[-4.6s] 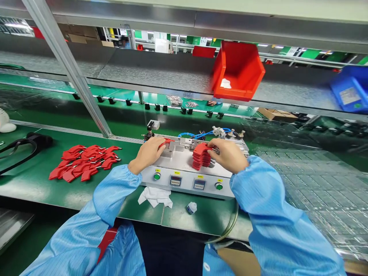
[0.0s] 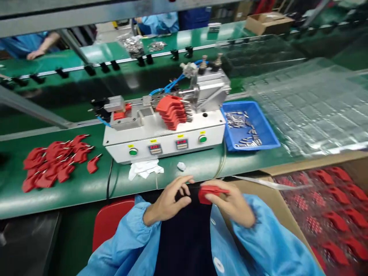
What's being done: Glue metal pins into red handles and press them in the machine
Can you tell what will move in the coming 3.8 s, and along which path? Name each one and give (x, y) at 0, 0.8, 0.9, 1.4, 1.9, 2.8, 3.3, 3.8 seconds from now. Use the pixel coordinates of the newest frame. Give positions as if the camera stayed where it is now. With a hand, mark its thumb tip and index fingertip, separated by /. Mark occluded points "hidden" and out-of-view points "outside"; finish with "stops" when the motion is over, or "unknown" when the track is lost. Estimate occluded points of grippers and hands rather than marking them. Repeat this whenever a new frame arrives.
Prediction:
red plastic handle: (210, 193) (152, 176) (152, 176) (152, 176) (152, 176) (150, 183) (147, 182) (147, 180)
left hand: (189, 195)/(192, 177) (150, 173)/(155, 174) (151, 173)/(155, 175) (151, 173)/(155, 175) (152, 174)/(155, 173) (150, 180)/(149, 177) (147, 181)/(145, 175) (147, 178)/(145, 172)
right hand: (206, 193)/(200, 188) (177, 167)/(179, 165) (175, 169)/(177, 169) (172, 171)/(174, 173) (170, 173)/(173, 174) (194, 172)/(193, 164) (244, 139)/(244, 139) (226, 113)/(228, 106)

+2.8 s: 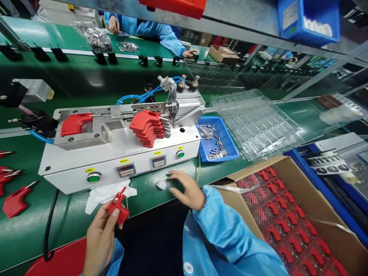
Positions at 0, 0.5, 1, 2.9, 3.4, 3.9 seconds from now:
red plastic handle: (75, 123) (75, 123) (75, 123) hidden hidden (187, 168)
red plastic handle: (118, 209) (114, 208) (113, 204) (100, 212) (80, 100) (84, 113)
left hand: (119, 206)/(117, 199) (114, 209)/(111, 197) (114, 204)/(111, 194) (93, 207)/(102, 197) (68, 107)/(71, 103) (87, 125)/(87, 123)
right hand: (171, 187)/(170, 178) (213, 147)/(213, 148) (203, 133)/(203, 123) unknown

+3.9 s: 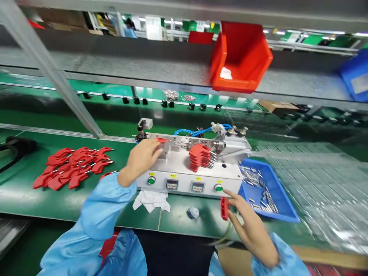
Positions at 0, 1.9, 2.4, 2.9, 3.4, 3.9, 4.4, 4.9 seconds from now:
red plastic handle: (224, 208) (197, 159) hidden hidden hidden hidden hidden hidden
red plastic handle: (160, 141) hidden hidden (153, 144) stops
red plastic handle: hidden hidden hidden outside (162, 226) (154, 217) (158, 222) (158, 222)
left hand: (160, 149)/(159, 147) (193, 167)/(188, 145) unknown
right hand: (227, 209)/(222, 203) (285, 258)/(277, 251) outside outside (174, 242)/(180, 240) (186, 219)/(185, 213) (185, 214)/(185, 210) (183, 212)/(184, 210)

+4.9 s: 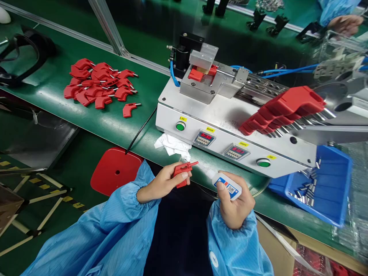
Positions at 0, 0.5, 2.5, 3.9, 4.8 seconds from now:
red plastic handle: (183, 173) (184, 174) (171, 173) (174, 110) (191, 111)
metal pin: hidden hidden hidden (334, 81) (261, 126)
left hand: (190, 172)/(191, 175) (190, 172)/(191, 176) (179, 176)/(175, 172) (185, 109)/(183, 120) (205, 106)/(200, 116)

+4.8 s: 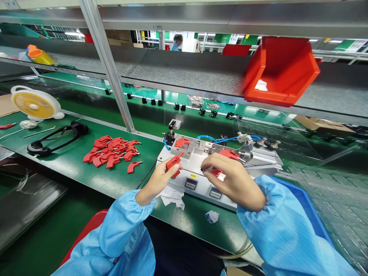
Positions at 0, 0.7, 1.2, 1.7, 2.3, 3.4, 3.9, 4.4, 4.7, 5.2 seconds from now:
red plastic handle: (182, 143) (182, 143) (182, 143) (182, 143) (182, 143) (182, 143) (182, 132) (183, 122) (221, 111) (254, 206)
red plastic handle: (174, 165) (181, 133) (174, 132) (174, 133) (168, 132) (179, 148) (150, 139) (160, 132) (184, 139) (188, 143)
metal pin: (204, 169) (202, 136) hidden hidden hidden (201, 147) hidden hidden hidden hidden
left hand: (180, 162)/(180, 167) (184, 139)/(181, 138) (177, 140)/(174, 137) (177, 140)/(173, 138) (170, 131)/(177, 135) (183, 142)/(181, 139) (155, 137)/(150, 133) (161, 133)/(160, 128) (179, 141)/(183, 138) (187, 148)/(187, 143)
right hand: (206, 167)/(202, 171) (209, 134)/(204, 135) unknown

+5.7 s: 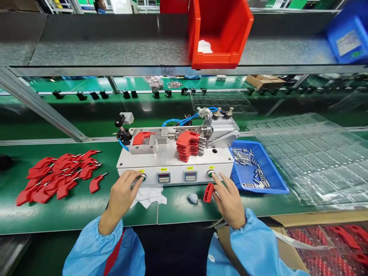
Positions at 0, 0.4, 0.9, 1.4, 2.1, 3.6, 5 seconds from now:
stack of red handles with pins: (188, 146) (188, 146) (188, 146) (188, 146) (191, 144) (177, 144) (43, 205)
red plastic handle: (209, 192) (211, 192) (189, 132) (187, 134) (189, 133) (175, 133) hidden
left hand: (142, 179)/(143, 177) (141, 180)/(143, 175) (138, 188)/(139, 181) (148, 182)/(147, 172) (186, 151)/(184, 140) (174, 154)/(167, 143) (70, 202)/(53, 207)
right hand: (214, 190)/(210, 187) (216, 191)/(211, 187) (194, 132)/(194, 130) (199, 152)/(201, 132) (195, 154)/(193, 144) (183, 152)/(191, 153) (78, 197)/(86, 188)

